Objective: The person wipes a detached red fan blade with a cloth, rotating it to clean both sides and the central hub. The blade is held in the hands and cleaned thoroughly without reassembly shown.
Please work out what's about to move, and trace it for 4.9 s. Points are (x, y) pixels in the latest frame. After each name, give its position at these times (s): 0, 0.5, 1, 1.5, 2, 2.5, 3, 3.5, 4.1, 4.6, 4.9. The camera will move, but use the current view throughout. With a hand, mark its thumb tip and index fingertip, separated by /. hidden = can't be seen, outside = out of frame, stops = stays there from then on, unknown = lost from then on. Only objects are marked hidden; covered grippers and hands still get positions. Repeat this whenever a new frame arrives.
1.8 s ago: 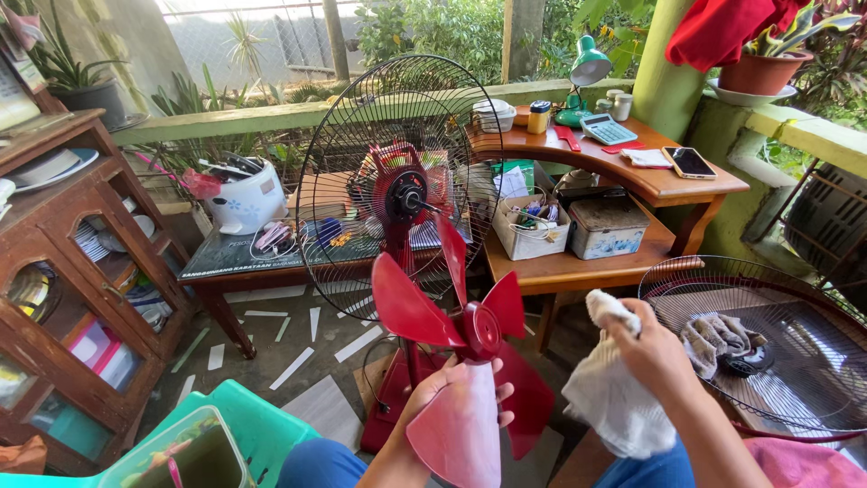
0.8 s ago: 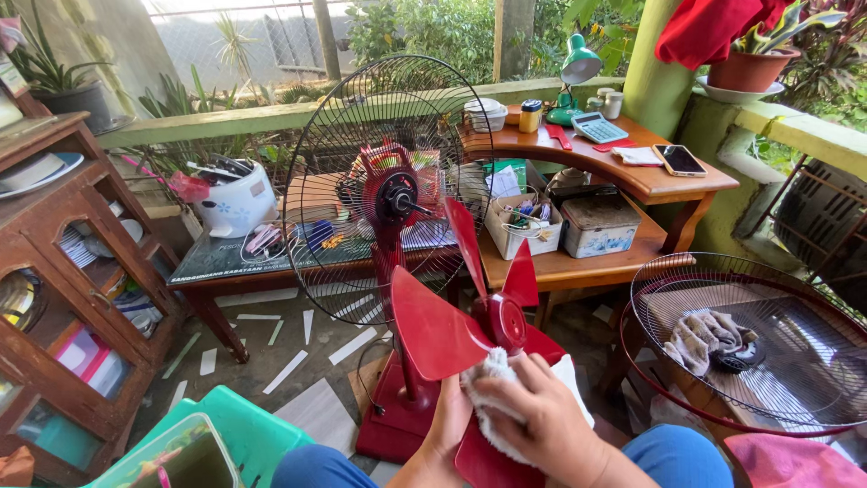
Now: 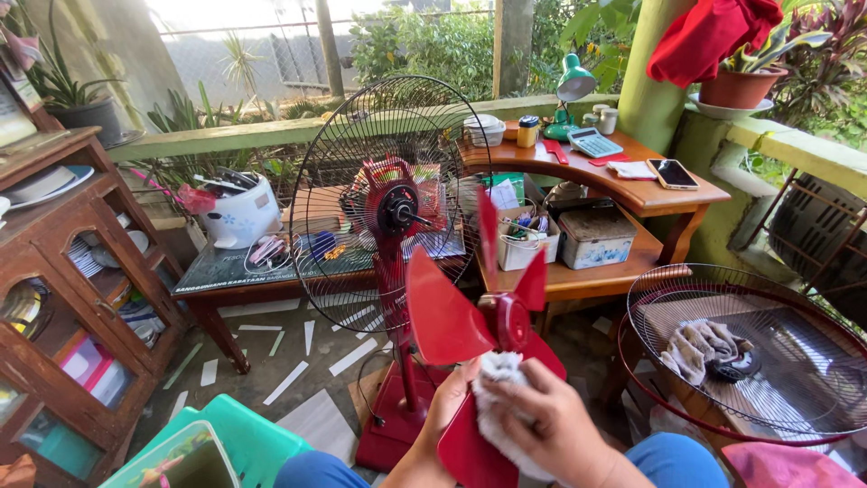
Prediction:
red five-blade fan propeller: (504, 324) (450, 305) (453, 292) (460, 297) (468, 295) (444, 292) (485, 288) (478, 317) stops
white cleaning cloth: (509, 409) (580, 395) (474, 404) (463, 433) (480, 419) (570, 412) (566, 410) (593, 396) (480, 410) (464, 423) (506, 400)
left hand: (478, 357)/(514, 356) (462, 385)/(477, 325) (440, 358)/(483, 333) (455, 339)/(487, 321) (463, 346)/(491, 337) (460, 338)/(486, 322) (432, 341)/(458, 325) (447, 354)/(491, 360) (426, 346)/(480, 336) (418, 347)/(465, 338) (454, 361)/(477, 345)
right hand: (513, 412)/(496, 378) (556, 360)/(548, 337) (471, 412)/(473, 368) (464, 429)/(464, 391) (478, 453)/(481, 399) (579, 371)/(573, 349) (564, 380)/(565, 344) (585, 370)/(584, 332) (460, 438)/(432, 403) (463, 455)/(440, 418) (496, 400)/(478, 366)

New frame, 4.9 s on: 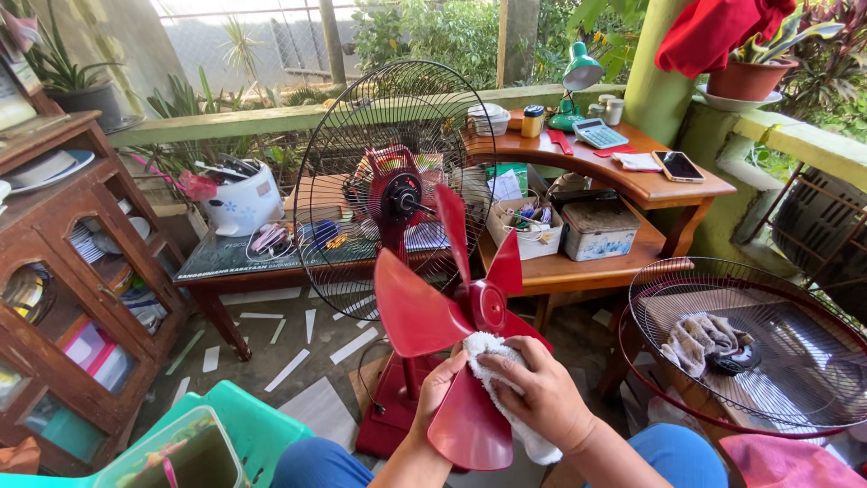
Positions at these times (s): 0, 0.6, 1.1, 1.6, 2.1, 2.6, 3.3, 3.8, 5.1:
red five-blade fan propeller: (481, 308) (469, 302) (464, 302) (473, 320) (503, 330) (522, 334) (492, 356) (478, 316) (495, 320)
white cleaning cloth: (508, 390) (468, 410) (461, 422) (559, 381) (528, 374) (544, 392) (502, 340) (457, 393) (450, 414)
left hand: (456, 352)/(480, 336) (423, 343)/(475, 323) (437, 348)/(472, 328) (451, 396)/(482, 353) (487, 410)/(500, 353) (510, 406)/(496, 338) (500, 390)/(497, 347) (433, 352)/(469, 339) (431, 353)/(485, 346)
right hand: (498, 390)/(481, 357) (467, 421)/(456, 384) (464, 449)/(447, 416) (546, 343)/(554, 306) (508, 353)/(531, 289) (541, 323)/(547, 296) (495, 370)/(498, 331) (457, 427)/(457, 382) (455, 435)/(451, 404)

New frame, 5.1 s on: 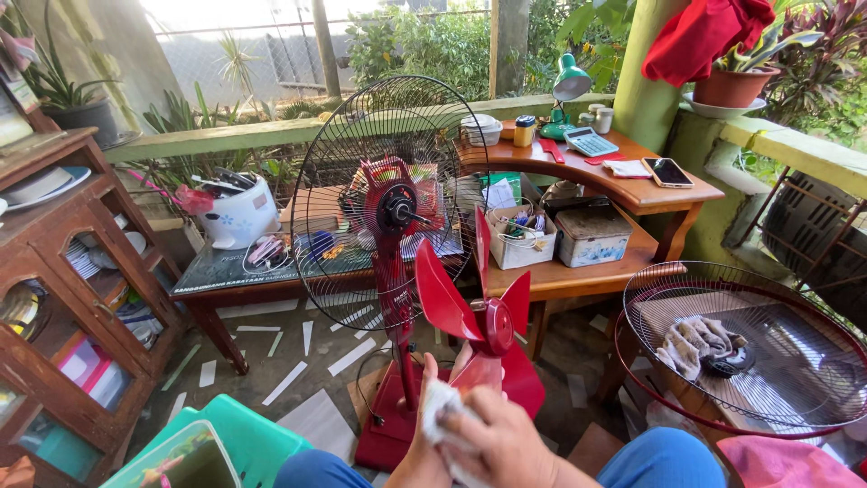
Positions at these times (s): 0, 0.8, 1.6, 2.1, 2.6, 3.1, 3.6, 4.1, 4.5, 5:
red five-blade fan propeller: (490, 328) (499, 338) (468, 346) (492, 338) (518, 334) (529, 340) (520, 348) (518, 334) (499, 330) (495, 308)
white cleaning cloth: (447, 423) (463, 415) (476, 363) (513, 382) (496, 387) (462, 390) (474, 391) (480, 388) (481, 406) (578, 368)
left hand: (428, 363)/(481, 355) (439, 366)/(486, 364) (492, 405)/(478, 356) (419, 339)/(475, 339) (425, 349)/(491, 346) (446, 368)/(481, 362) (436, 369)/(483, 359) (424, 365)/(477, 350) (423, 361)/(466, 342) (459, 404)/(467, 335)
right hand: (453, 444)/(449, 412) (460, 436)/(457, 403) (456, 377)/(483, 293) (488, 403)/(472, 371) (487, 384)/(473, 344) (459, 384)/(456, 354) (466, 378)/(464, 348) (466, 374)/(463, 344) (482, 413)/(482, 385) (638, 289)/(599, 286)

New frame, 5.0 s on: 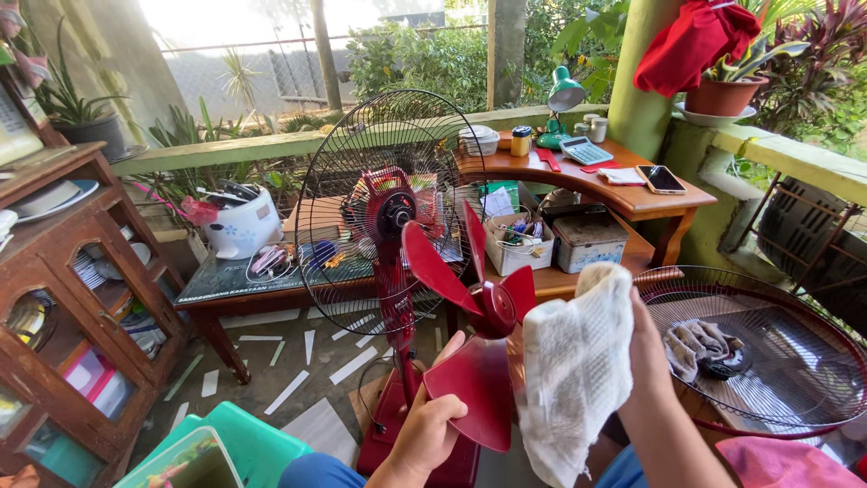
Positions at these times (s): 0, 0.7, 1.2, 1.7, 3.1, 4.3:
red five-blade fan propeller: (493, 310) (512, 339) (504, 351) (518, 359) (521, 342) (504, 326)
white cleaning cloth: (574, 369) (536, 389) (530, 384) (482, 419) (477, 407) (492, 397)
left hand: (458, 403)/(466, 336) (537, 448)/(503, 370) (419, 346)/(490, 352) (435, 359)/(481, 354) (419, 358)/(477, 350) (432, 372)/(476, 355)
right hand: (631, 291)/(594, 288) (516, 344)/(527, 288) (512, 405)/(491, 365) (489, 460)/(465, 405) (463, 406)/(456, 374) (477, 377)/(474, 345)

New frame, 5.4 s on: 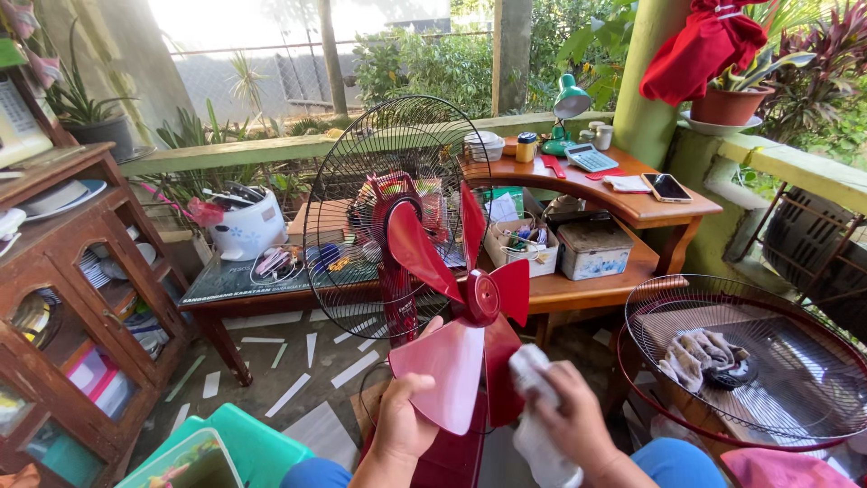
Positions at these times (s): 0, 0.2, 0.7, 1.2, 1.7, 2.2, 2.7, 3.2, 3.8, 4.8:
red five-blade fan propeller: (477, 298) (486, 315) (508, 355) (521, 345) (507, 336) (503, 325) (492, 321) (488, 298) (506, 312) (543, 350)
white cleaning cloth: (542, 418) (551, 374) (521, 363) (494, 407) (477, 413) (471, 410) (489, 405) (504, 410) (561, 417) (656, 314)
left hand: (425, 378)/(440, 324) (451, 406)/(456, 341) (514, 433)/(501, 363) (431, 359)/(474, 350) (431, 370)/(477, 360) (433, 374)/(469, 359) (427, 374)/(459, 348) (396, 364)/(439, 331) (374, 356)/(432, 330) (463, 367)/(435, 315)
right hand: (532, 393)/(534, 363) (596, 314)/(584, 296) (504, 324)/(506, 291) (483, 472)/(455, 413) (466, 404)/(461, 365) (467, 411)/(464, 375) (471, 397)/(467, 363) (504, 416)/(503, 386) (547, 369)/(538, 343) (612, 334)/(583, 319)

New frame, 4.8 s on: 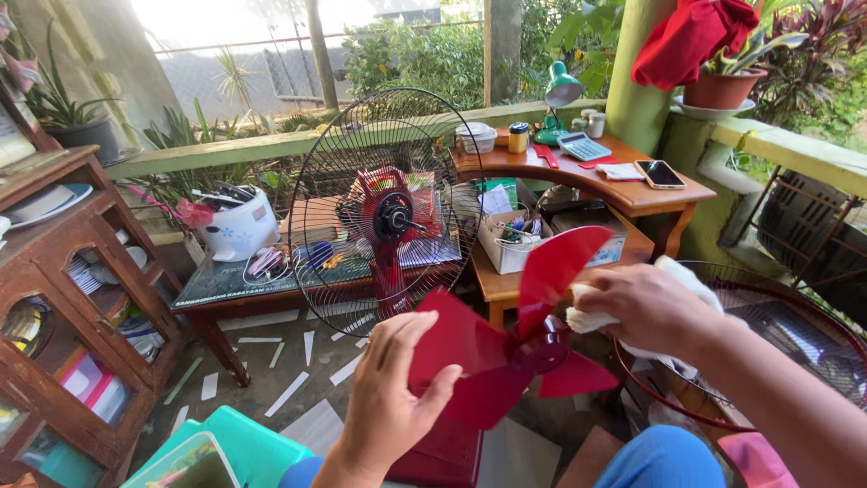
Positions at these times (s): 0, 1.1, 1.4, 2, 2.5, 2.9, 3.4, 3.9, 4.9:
red five-blade fan propeller: (536, 346) (496, 377) (469, 359) (479, 349) (469, 356) (455, 347) (447, 330) (452, 340) (454, 358)
white cleaning cloth: (650, 305) (612, 266) (715, 258) (518, 350) (515, 377) (498, 369) (480, 390) (508, 394) (518, 397)
left hand: (455, 367)/(424, 316) (460, 389)/(466, 389) (422, 379)/(434, 372) (458, 385)/(444, 344) (470, 384)/(447, 315) (447, 358)/(430, 302) (447, 366)/(447, 337) (435, 379)/(436, 376) (426, 382)/(424, 315)
right hand: (607, 327)/(577, 312) (642, 250)/(668, 206) (737, 204)/(770, 189) (502, 320)/(508, 288) (495, 325)/(500, 296) (486, 381)/(478, 333) (500, 404)/(474, 366) (508, 384)/(492, 338) (496, 384)/(471, 350)

